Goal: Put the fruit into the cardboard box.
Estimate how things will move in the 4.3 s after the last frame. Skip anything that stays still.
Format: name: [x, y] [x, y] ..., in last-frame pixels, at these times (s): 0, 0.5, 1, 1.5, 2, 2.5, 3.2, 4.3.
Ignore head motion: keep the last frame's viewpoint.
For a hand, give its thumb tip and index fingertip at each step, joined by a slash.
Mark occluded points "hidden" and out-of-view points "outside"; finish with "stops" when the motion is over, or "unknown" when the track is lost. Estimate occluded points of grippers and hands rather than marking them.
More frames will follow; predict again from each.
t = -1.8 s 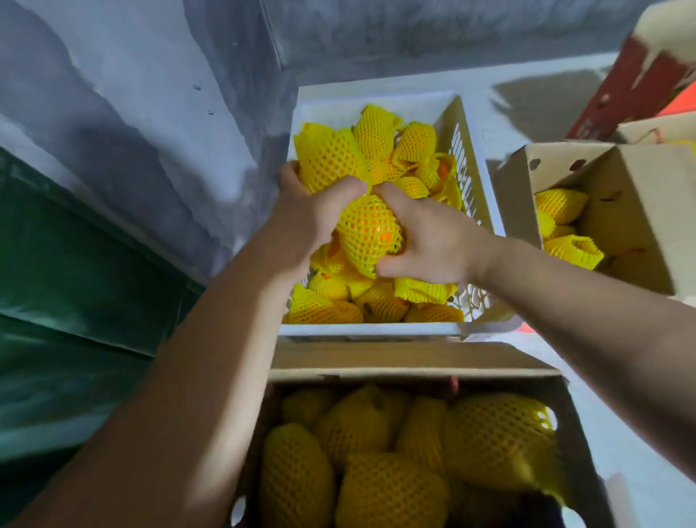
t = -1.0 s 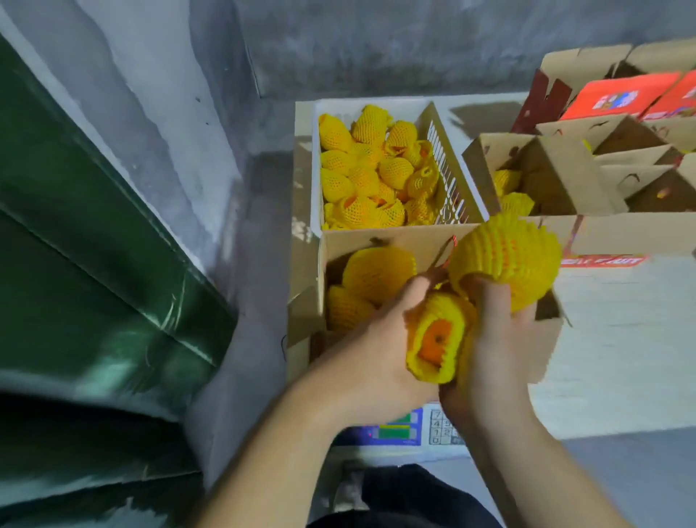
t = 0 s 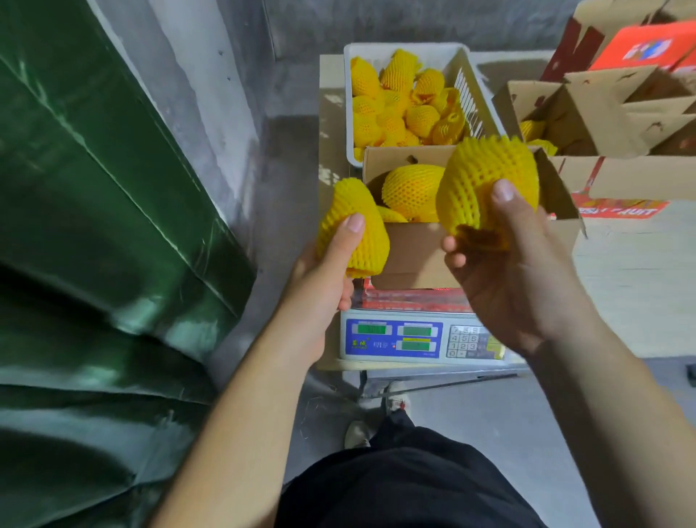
fruit in yellow foam net: [355, 229] [354, 239] [384, 224] [455, 186] stops
fruit in yellow foam net: [487, 187] [501, 208] [501, 208] [501, 208] [501, 208] [501, 208] [501, 208] hidden
left hand: [361, 214]/[363, 240] [372, 244]/[351, 235] [390, 252]/[348, 187] [382, 224]/[381, 186] [399, 189]/[406, 171] [408, 205]/[413, 187] [427, 115]/[430, 109] [408, 136]/[375, 118]
right hand: [496, 185]/[468, 187] [501, 201]/[511, 173] [389, 241]/[396, 174] [452, 182]/[473, 153] [486, 202]/[484, 149] [435, 226]/[424, 196] [487, 116]/[478, 106] [442, 126]/[435, 117]

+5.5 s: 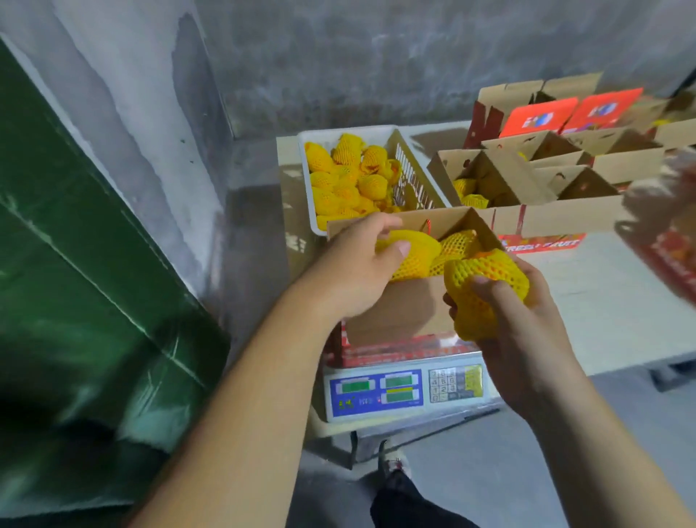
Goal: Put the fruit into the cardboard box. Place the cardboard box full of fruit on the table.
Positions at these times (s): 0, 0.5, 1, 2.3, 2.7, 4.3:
fruit in yellow foam net: [486, 288] [401, 317] [405, 319] [631, 306] stops
red and brown cardboard fruit box: [413, 283] [413, 283] [413, 283] [413, 283] [409, 278] [642, 325]
left hand: [407, 241]/[402, 218] [365, 316]/[374, 278] [379, 307]/[382, 281] [372, 271]/[381, 258] [361, 255]/[347, 222] [605, 267]/[621, 242]
right hand: [473, 275]/[489, 250] [383, 305]/[412, 267] [392, 289]/[391, 274] [416, 272]/[416, 245] [460, 230]/[462, 202] outside

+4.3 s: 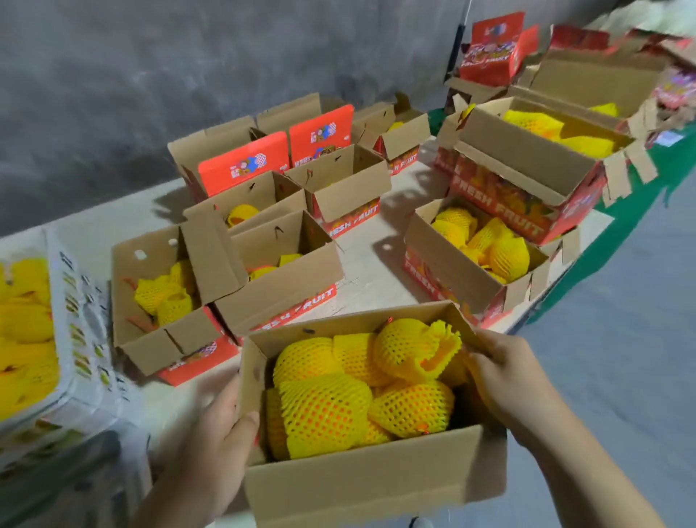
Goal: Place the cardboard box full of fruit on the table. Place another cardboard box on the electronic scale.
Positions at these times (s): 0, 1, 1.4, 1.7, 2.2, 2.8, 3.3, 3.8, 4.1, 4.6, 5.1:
red and brown cardboard fruit box: [370, 414] [410, 315] [425, 293] [429, 289] [438, 288] stops
red and brown cardboard fruit box: [277, 278] [277, 278] [277, 278] [277, 278] [277, 278] [280, 262] [312, 325] [315, 397] [330, 418] [323, 403] outside
left hand: [253, 410]/[268, 362] [431, 341]/[399, 321] [406, 287]/[388, 273] [453, 332]/[434, 329] [328, 341]/[332, 323] [236, 284]/[200, 269] [271, 363]/[217, 352] [272, 460]/[211, 485] [275, 489]/[237, 478] [246, 514]/[237, 461] outside
right hand: [464, 352]/[437, 345] [488, 323]/[487, 270] [464, 314]/[478, 289] [463, 319]/[481, 292] [380, 311]/[374, 278] [279, 292]/[283, 284] [353, 338]/[345, 338] [349, 328]/[338, 294] [359, 333]/[366, 326] [367, 314]/[382, 323] [69, 470]/[86, 487]

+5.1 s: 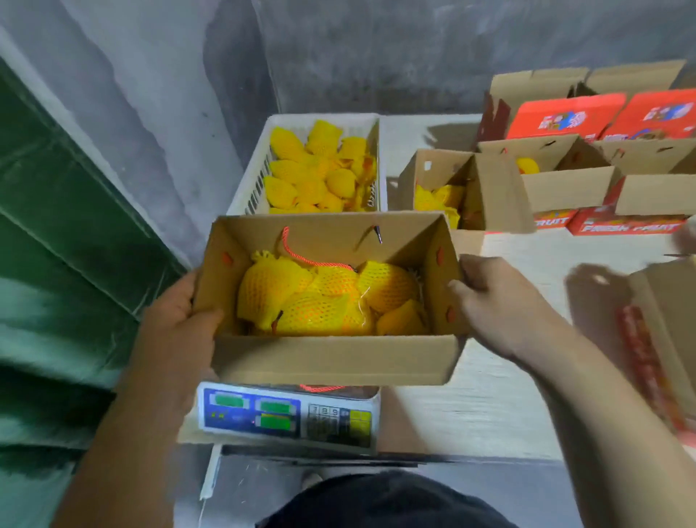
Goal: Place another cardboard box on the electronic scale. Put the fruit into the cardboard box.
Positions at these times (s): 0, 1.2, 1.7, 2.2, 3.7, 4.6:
red and brown cardboard fruit box: [332, 299] [273, 304] stops
left hand: [219, 311]/[232, 268] [119, 470]/[144, 443] [142, 465]/[162, 443] [171, 243]/[190, 237] [293, 198]/[292, 173] [299, 182]/[291, 153]
right hand: [447, 282]/[452, 300] [241, 488]/[232, 426] [242, 486]/[235, 422] [280, 283]/[277, 258] [369, 170]/[361, 161] [363, 199]/[352, 170]

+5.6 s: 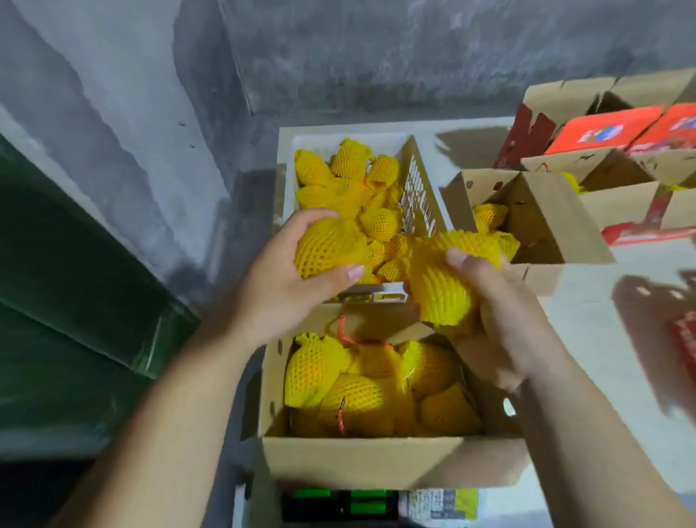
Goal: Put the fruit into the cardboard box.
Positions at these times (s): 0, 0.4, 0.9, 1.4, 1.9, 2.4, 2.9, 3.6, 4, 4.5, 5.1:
fruit in yellow foam net: [329, 250] [408, 389] stops
fruit in yellow foam net: [451, 278] [460, 321] [388, 337] [399, 367] [385, 381] [350, 391] [451, 322] [463, 360] stops
left hand: [359, 269]/[342, 216] [380, 389]/[307, 281] [357, 448]/[365, 396] [357, 483]/[355, 433] outside/[340, 478] outside/[290, 506] outside/[305, 512] outside/[317, 519] outside/[320, 521] [324, 494]/[331, 455] [378, 295]/[392, 282]
right hand: [444, 255]/[433, 242] [473, 313]/[440, 308] [411, 384]/[378, 343] [454, 433]/[405, 394] [432, 476]/[402, 434] [385, 516]/[344, 444] [508, 426]/[468, 371] [420, 508]/[393, 445] outside/[371, 482] [411, 500]/[382, 448] [446, 285]/[432, 262]

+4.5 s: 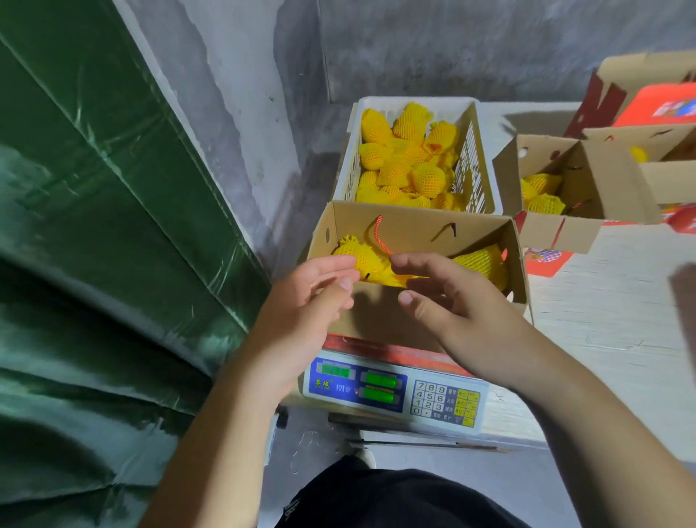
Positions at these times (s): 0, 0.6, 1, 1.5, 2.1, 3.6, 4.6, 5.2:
fruit in yellow foam net: hidden hidden hidden [359, 230] [394, 188] hidden [363, 264] [363, 264]
fruit in yellow foam net: [428, 180] [428, 180] [428, 180] [430, 176] [425, 181] [383, 287] [401, 305] hidden
left hand: [346, 277]/[355, 257] [409, 187]/[422, 178] [396, 191]/[396, 190] [382, 228]/[383, 218] [425, 156]/[407, 173] [316, 282]/[338, 267] [296, 271]/[309, 259] [292, 261]/[306, 251]
right hand: [405, 294]/[391, 261] [467, 187]/[459, 171] [461, 195]/[457, 178] [453, 191]/[426, 159] [438, 197]/[419, 161] [397, 282]/[378, 262] [386, 303]/[416, 269] [409, 267]/[409, 240]

